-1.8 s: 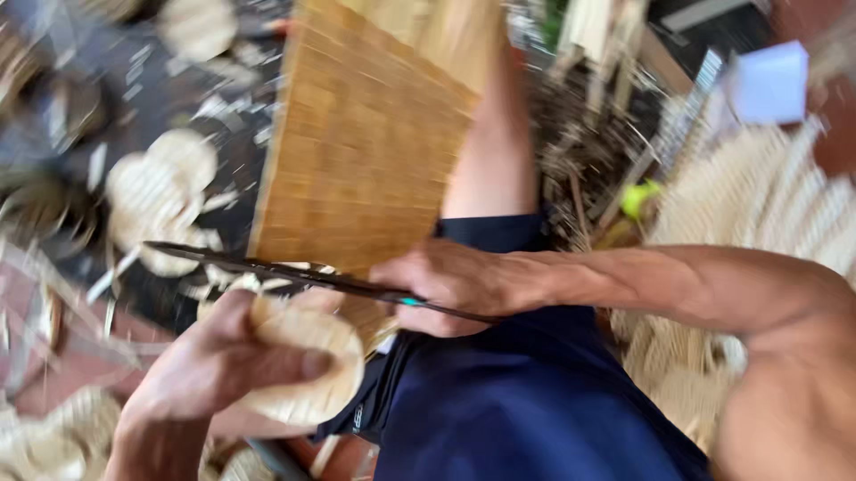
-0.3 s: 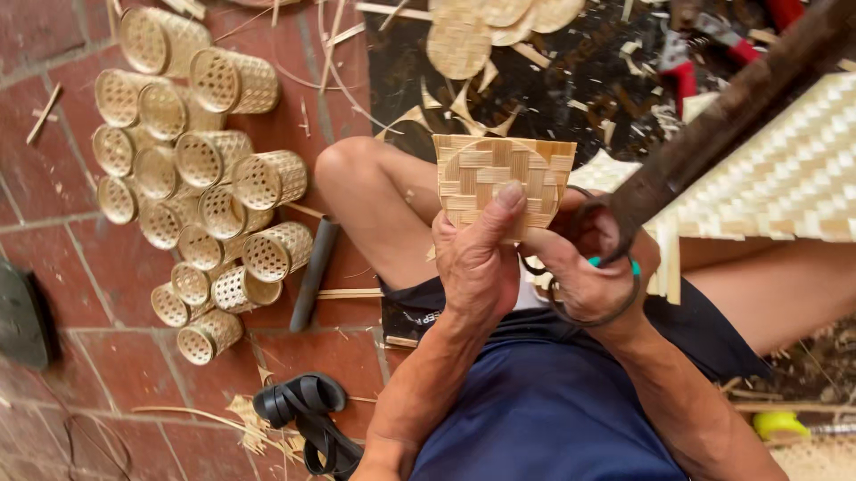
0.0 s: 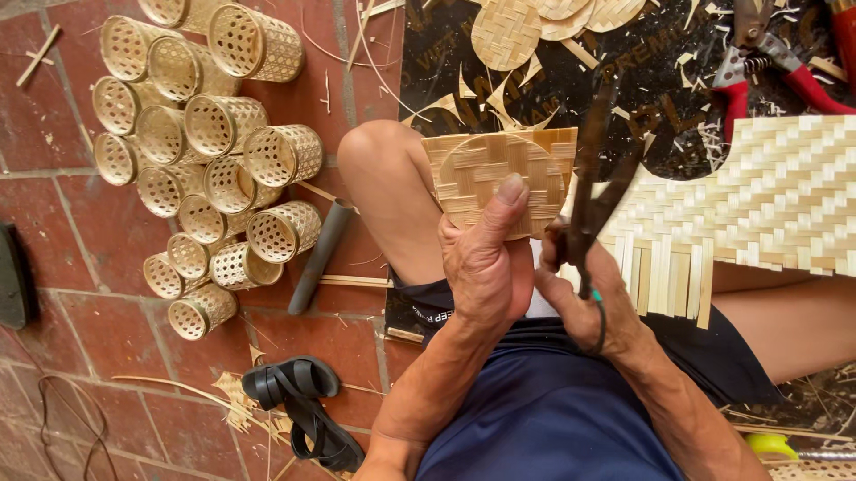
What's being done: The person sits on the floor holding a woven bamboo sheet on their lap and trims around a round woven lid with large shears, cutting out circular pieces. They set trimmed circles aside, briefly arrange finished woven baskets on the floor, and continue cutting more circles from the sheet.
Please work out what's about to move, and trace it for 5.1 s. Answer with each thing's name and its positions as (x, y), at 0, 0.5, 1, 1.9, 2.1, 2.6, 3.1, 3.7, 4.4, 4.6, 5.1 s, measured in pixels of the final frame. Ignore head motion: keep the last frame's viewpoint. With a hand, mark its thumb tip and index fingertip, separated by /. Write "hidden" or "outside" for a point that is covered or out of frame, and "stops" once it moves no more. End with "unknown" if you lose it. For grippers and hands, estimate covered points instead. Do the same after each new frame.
large metal shears: (582, 220) (580, 239) (603, 265) (612, 277) (609, 279) (688, 238) (713, 243) (588, 258) (603, 272) (607, 275) (660, 276)
round woven lid template: (499, 184) (513, 192) (525, 216) (533, 265) (529, 271) (549, 305) (546, 239) (521, 234) (526, 256) (529, 265) (525, 268)
woven bamboo cutout: (502, 174) (514, 181) (526, 205) (527, 250) (526, 256) (554, 293) (557, 233) (528, 225) (525, 249) (528, 258) (524, 263)
left hand: (509, 193)/(496, 165) (524, 196)/(518, 173) (540, 225)/(539, 203) (549, 282)/(557, 253) (544, 294)/(555, 262) (556, 328)/(572, 304) (567, 255)/(571, 219) (542, 241)/(535, 213) (550, 274)/(556, 238) (552, 282)/(561, 248) (543, 284)/(553, 250)
right hand: (539, 274)/(542, 237) (553, 285)/(547, 258) (570, 310)/(572, 289) (614, 340)/(591, 293) (624, 343)/(595, 294) (619, 311)/(612, 276) (593, 270)/(597, 257) (555, 302)/(562, 274) (586, 319)/(575, 281) (598, 318)/(584, 266) (646, 305)/(632, 277)

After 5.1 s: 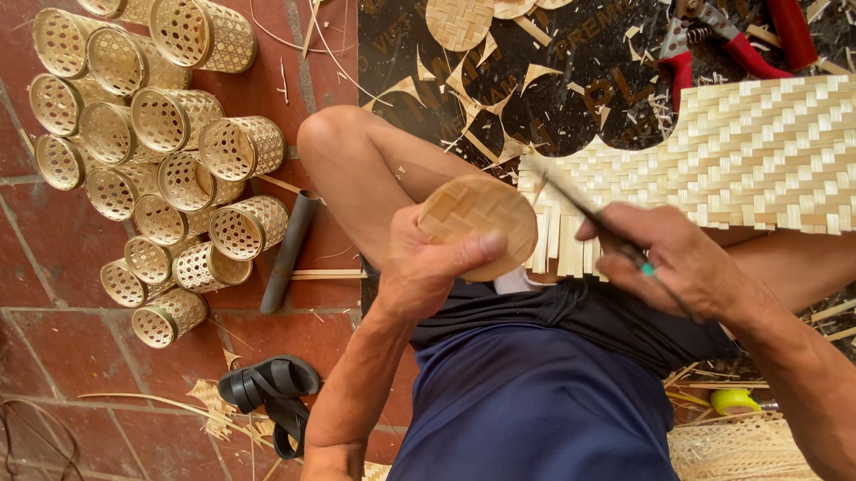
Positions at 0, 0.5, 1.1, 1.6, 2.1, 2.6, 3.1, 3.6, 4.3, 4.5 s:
large metal shears: (609, 230) (636, 111) outside outside outside outside outside (708, 226) (684, 230) (681, 228)
woven bamboo sheet: (716, 167) (716, 167) (716, 167) (716, 167) (798, 188) outside (684, 168) (734, 196) (737, 209) (734, 208)
round woven lid template: (479, 227) (528, 161) (735, 142) (817, 259) (816, 302) outside (703, 252) (641, 247) (635, 260) (632, 261)
woven bamboo cutout: (479, 223) (518, 162) (496, 24) outside outside outside hidden hidden hidden hidden
left hand: (496, 240)/(505, 209) (498, 161)/(532, 172) (446, 46)/(459, 59) (571, 169)/(537, 134) (683, 132)/(662, 114) outside (611, 233)/(611, 258) (599, 232)/(603, 261) (594, 240)/(604, 256) (598, 249)/(601, 254)
right hand: (597, 258)/(584, 234) (570, 172)/(575, 152) (788, 170)/(797, 171) outside outside outside (784, 272)/(798, 267) (676, 262)/(717, 263) (667, 270)/(701, 265) (663, 270)/(698, 265)

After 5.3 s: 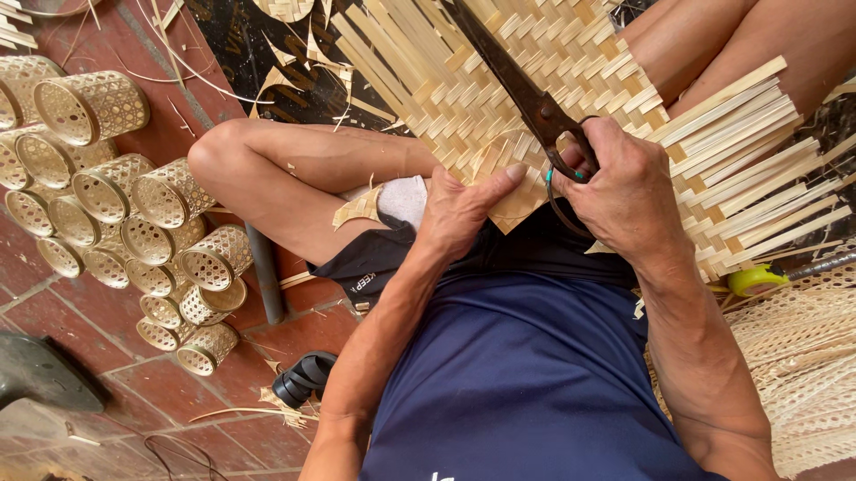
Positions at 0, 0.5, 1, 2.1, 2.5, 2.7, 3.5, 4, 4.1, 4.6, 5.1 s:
large metal shears: (542, 114) (500, 168) (442, 172) (428, 187) (420, 189) (411, 191) (426, 198) (444, 191) (440, 184) (438, 162) (442, 150)
woven bamboo sheet: (562, 80) outside outside (420, 36) (420, 44) (423, 41) (427, 53) (427, 26) (430, 11) (415, 10) (464, 1)
round woven lid template: (514, 174) (315, 88) (333, 132) (319, 172) (301, 183) (287, 179) (308, 211) (289, 226) (288, 230) (272, 221) (284, 211)
left hand: (514, 171)/(513, 144) (296, 106)/(277, 70) (319, 145)/(306, 121) (307, 177)/(282, 143) (285, 181)/(182, 146) (273, 179)/(191, 133) (293, 216)/(254, 156) (273, 234)/(244, 165) (273, 233)/(244, 165) (270, 226)/(252, 170) (282, 214)/(274, 146)
right hand: (551, 164)/(580, 153) (464, 223)/(452, 165) (418, 222)/(408, 195) (425, 244)/(419, 220) (419, 253)/(406, 226) (407, 261)/(386, 234) (438, 269)/(420, 242) (466, 256)/(442, 229) (462, 246)/(441, 218) (466, 218)/(445, 189) (467, 195)/(440, 169)

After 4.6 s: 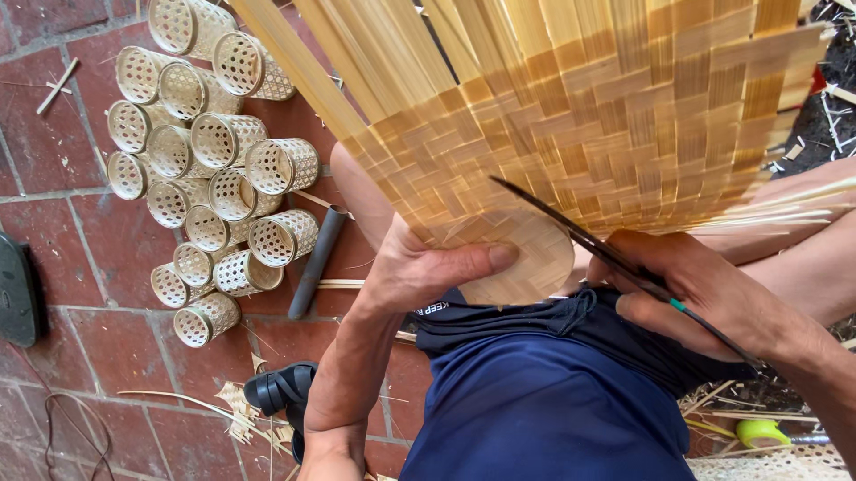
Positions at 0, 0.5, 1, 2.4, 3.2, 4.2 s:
large metal shears: (609, 257) (624, 250) (628, 240) outside (796, 258) (600, 234)
woven bamboo sheet: (575, 127) (611, 137) (626, 128) (725, 97) stops
round woven lid template: (508, 257) (520, 253) (520, 241) (718, 344) (621, 215) (549, 183)
woven bamboo cutout: hidden hidden hidden (733, 340) (629, 202) (556, 172)
left hand: (505, 260)/(512, 211) (518, 254)/(538, 202) (526, 246)/(558, 190) (729, 386)/(721, 366) (627, 243)/(634, 223) (570, 192)/(567, 173)
right hand: (621, 311)/(602, 279) (638, 294)/(612, 263) (623, 270)/(627, 253) (749, 378)/(759, 330) (655, 252)/(682, 231) (571, 268)/(563, 235)

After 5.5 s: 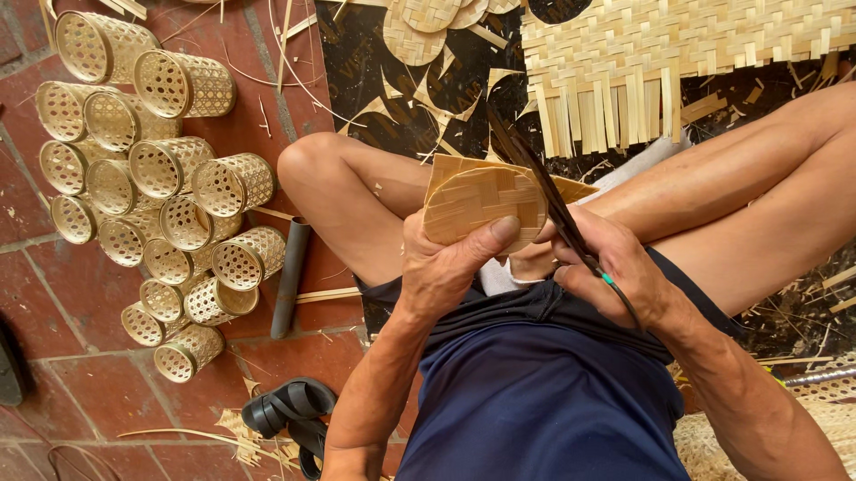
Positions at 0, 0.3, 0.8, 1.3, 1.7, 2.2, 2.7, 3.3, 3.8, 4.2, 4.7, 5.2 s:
large metal shears: (562, 220) (566, 227) (572, 233) (574, 235) (578, 240) (576, 257) (571, 278) (577, 278) (600, 259) (595, 250) (620, 219) (599, 170)
round woven lid template: (486, 210) (484, 218) (488, 231) (486, 248) (496, 267) (498, 291) (489, 306) (477, 304) (505, 309) (483, 285) (487, 300) (514, 204)
woven bamboo cutout: (486, 199) (482, 205) (486, 220) (487, 239) (499, 256) (499, 283) (490, 302) (478, 300) (505, 305) (487, 281) (491, 295) (509, 203)
left hand: (507, 226)/(513, 207) (504, 236)/(512, 215) (505, 248)/(516, 229) (504, 273)/(517, 247) (507, 290)/(515, 263) (497, 319)/(504, 280) (482, 327)/(470, 313) (469, 318)/(462, 300) (476, 327)/(487, 291) (467, 299)/(476, 282) (476, 318)/(476, 298) (504, 194)/(519, 208)
right hand: (562, 275)/(547, 240) (568, 275)/(548, 247) (581, 274)/(550, 233) (591, 274)/(572, 237) (589, 276)/(584, 230) (607, 278)/(605, 234) (615, 281)/(613, 239) (621, 280)/(621, 244) (644, 256)/(638, 233) (647, 240)/(620, 203) (650, 226)/(656, 208) (554, 208)/(556, 187)

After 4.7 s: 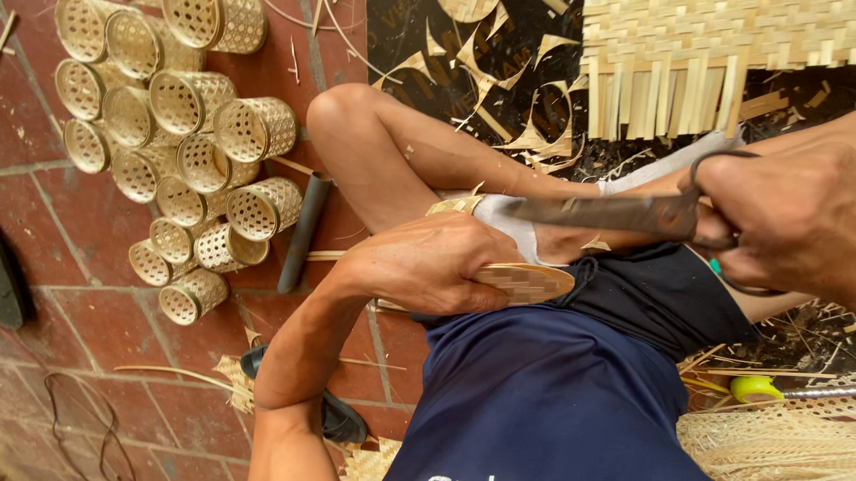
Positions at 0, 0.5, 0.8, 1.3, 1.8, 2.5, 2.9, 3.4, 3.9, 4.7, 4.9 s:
large metal shears: (662, 216) (647, 163) (687, 141) outside outside outside outside (574, 152) (588, 170) (587, 189) (584, 185)
woven bamboo sheet: (722, 33) (722, 33) (722, 33) (722, 33) outside outside outside (642, 152) (665, 152) (713, 152) (714, 157)
round woven lid template: (522, 282) (552, 188) (597, 151) (765, 194) (761, 191) (744, 191) outside (531, 192) (539, 204) (545, 226) (546, 227)
woven bamboo cutout: (522, 278) (544, 186) (562, 138) outside outside outside outside hidden hidden hidden hidden
left hand: (509, 298)/(510, 279) (546, 175)/(557, 193) (547, 123)/(547, 149) (678, 27)/outside (726, 27)/outside outside/(662, 6) (588, 81)/(620, 52) (501, 182)/(525, 169) (510, 203)/(531, 186) (532, 236)/(541, 191) (539, 230)/(544, 197)
right hand: (692, 227)/(703, 209) (593, 197)/(598, 175) (636, 168)/(646, 150) (809, 216)/(809, 196) (806, 218)/(810, 198) (785, 215)/(793, 196) outside (564, 186)/(600, 170) (573, 204)/(611, 185) (576, 219)/(616, 194) (576, 218)/(615, 199)

